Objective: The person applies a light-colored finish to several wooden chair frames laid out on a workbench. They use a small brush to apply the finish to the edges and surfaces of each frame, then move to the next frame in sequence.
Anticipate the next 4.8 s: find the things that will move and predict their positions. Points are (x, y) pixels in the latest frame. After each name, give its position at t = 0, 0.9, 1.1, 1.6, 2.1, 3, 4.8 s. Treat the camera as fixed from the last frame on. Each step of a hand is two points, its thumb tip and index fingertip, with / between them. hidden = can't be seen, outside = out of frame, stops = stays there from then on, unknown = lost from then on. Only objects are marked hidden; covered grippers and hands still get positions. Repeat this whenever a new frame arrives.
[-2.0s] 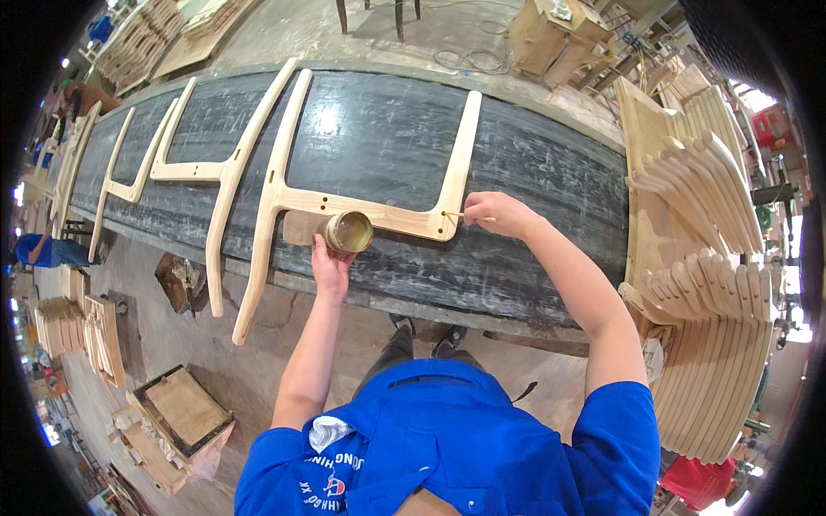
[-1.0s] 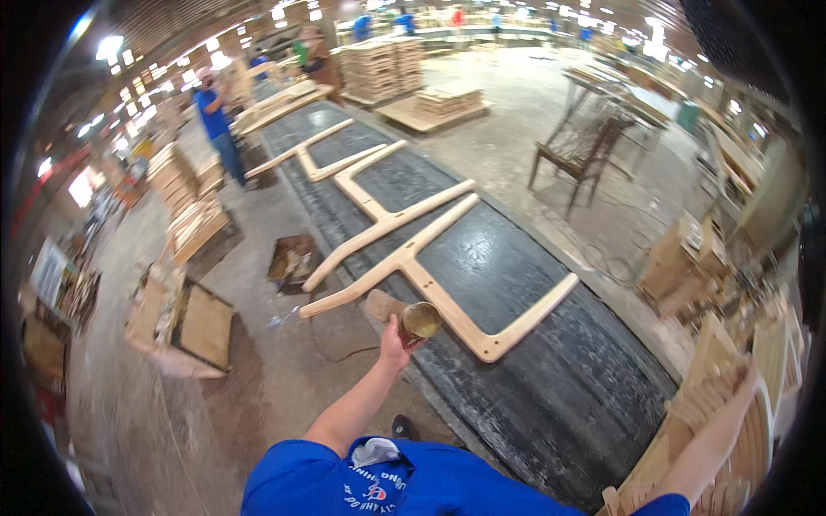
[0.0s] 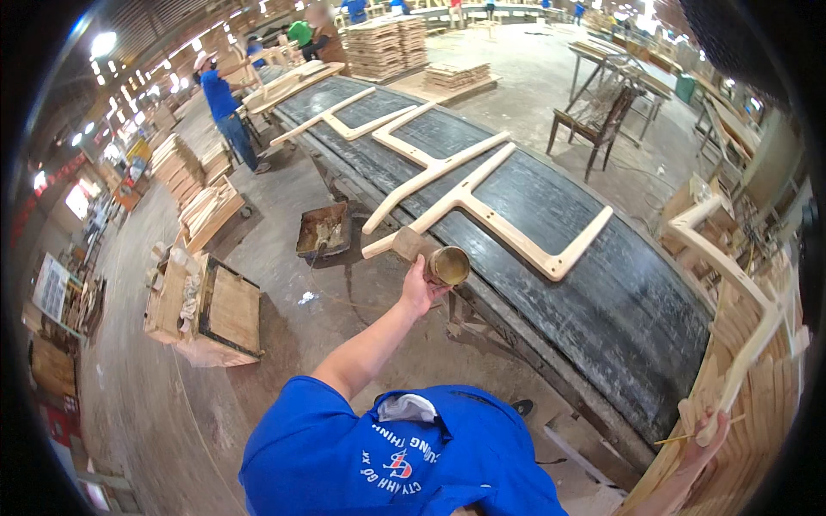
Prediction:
metal glue can with flat handle: (447, 267) (553, 294) (589, 281) (586, 257) (592, 255) (548, 262) (626, 283)
thin wooden applicator brush: (700, 431) (694, 390) (676, 314) (633, 274) (619, 281) (612, 258) (659, 297)
light wooden chair side frame: (729, 268) (634, 308) stops
left hand: (420, 254)/(440, 255) (541, 272)/(541, 278) (574, 261)/(576, 267) (569, 237)/(575, 243) (577, 236)/(584, 243) (531, 248)/(537, 253) (613, 264)/(615, 269)
right hand: (724, 414)/(724, 403) (709, 378)/(701, 390) (678, 314)/(676, 313) (641, 268)/(636, 274) (629, 279)/(626, 284) (608, 255)/(610, 259) (662, 291)/(659, 296)

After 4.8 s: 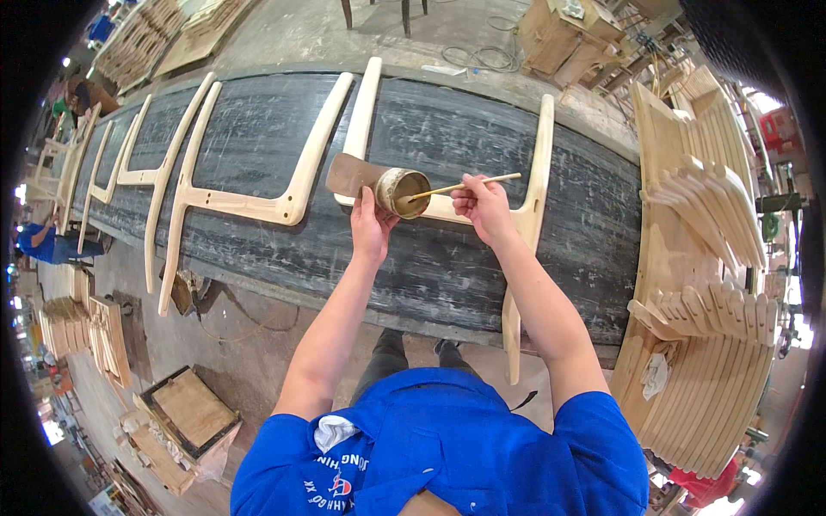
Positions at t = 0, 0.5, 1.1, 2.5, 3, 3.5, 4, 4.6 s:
metal glue can with flat handle: (401, 193) (456, 207) (397, 230) (479, 207) (519, 201) (491, 193) (460, 208) (450, 211)
thin wooden applicator brush: (465, 186) (522, 209) (492, 198) (543, 199) (582, 211) (576, 195) (545, 195) (541, 190)
left hand: (364, 187)/(378, 182) (423, 199)/(440, 196) (365, 234)/(385, 224) (454, 200)/(455, 194) (491, 197)/(499, 190) (464, 188)/(476, 184) (431, 210)/(443, 201) (419, 215)/(428, 205)
right hand: (466, 175)/(465, 183) (530, 199)/(525, 208) (483, 196)/(491, 201) (532, 197)/(530, 201) (586, 206)/(584, 207) (579, 187)/(576, 195) (539, 193)/(546, 196) (538, 191)/(542, 191)

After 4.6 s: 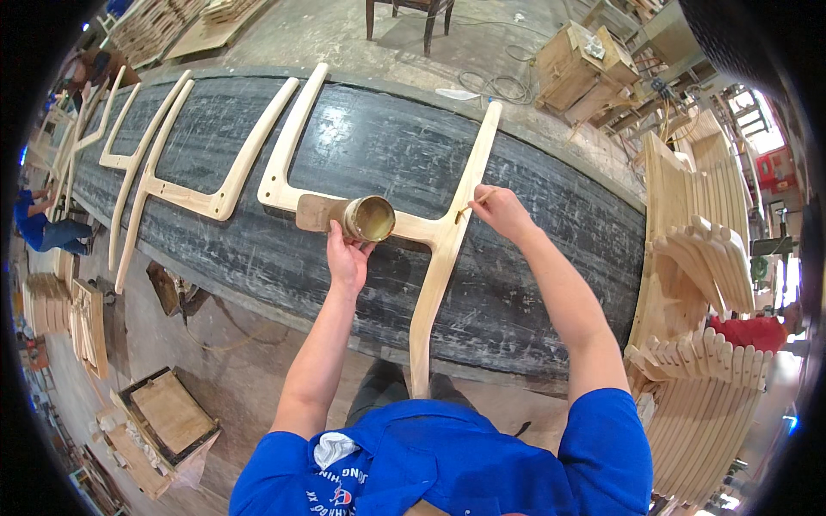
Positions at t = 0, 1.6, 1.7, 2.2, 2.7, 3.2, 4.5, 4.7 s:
metal glue can with flat handle: (368, 219) (515, 321) (505, 316) (438, 306) (500, 276) (521, 259) (457, 264) (453, 267)
thin wooden applicator brush: (475, 201) hidden hidden (647, 269) (630, 286) (588, 263) (543, 237) (535, 239)
light wooden chair side frame: hidden hidden (705, 286) (607, 255) (560, 288) stops
left hand: (331, 220)/(347, 212) (495, 317)/(518, 302) (483, 316)/(507, 297) (407, 310)/(416, 294) (481, 271)/(480, 256) (498, 254)/(498, 240) (434, 263)/(449, 256) (427, 270)/(443, 262)

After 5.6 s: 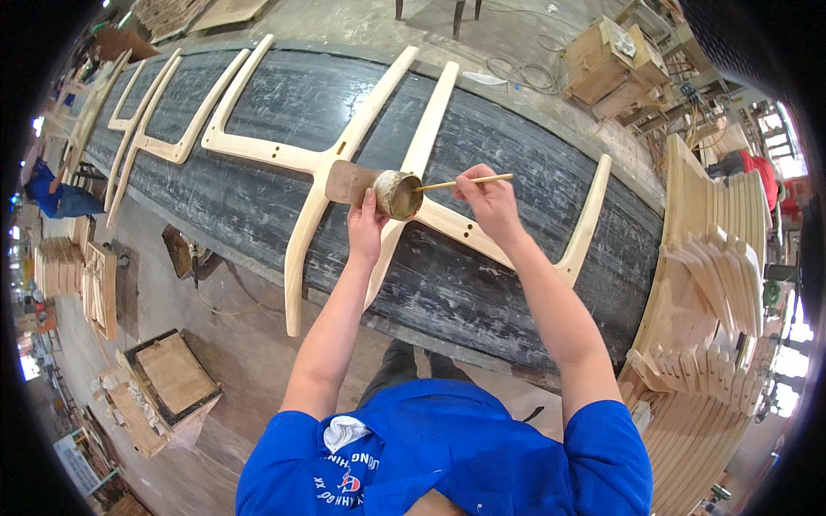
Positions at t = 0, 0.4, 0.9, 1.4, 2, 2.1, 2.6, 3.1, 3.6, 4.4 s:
metal glue can with flat handle: (396, 195) (416, 207) (432, 215) (400, 231) (398, 234) (397, 235) (431, 237) (518, 253) (529, 262) (493, 271)
thin wooden applicator brush: (462, 182) (495, 214) (521, 218) (494, 221) (489, 220) (491, 227) (533, 230) (576, 265) (604, 280) (597, 270)
left hand: (366, 190)/(375, 184) (383, 202)/(395, 193) (402, 209)/(416, 204) (367, 231)/(383, 224) (365, 238)/(385, 226) (366, 240)/(384, 228) (410, 234)/(416, 226) (496, 246)/(501, 238) (509, 257)/(517, 250) (470, 272)/(477, 261)
right hand: (462, 177)/(462, 183) (512, 206)/(507, 209) (533, 209)/(531, 217) (487, 220)/(494, 221) (484, 220)/(488, 219) (489, 229)/(489, 226) (538, 227)/(534, 228) (589, 263)/(587, 264) (614, 274)/(609, 280) (596, 265)/(595, 272)

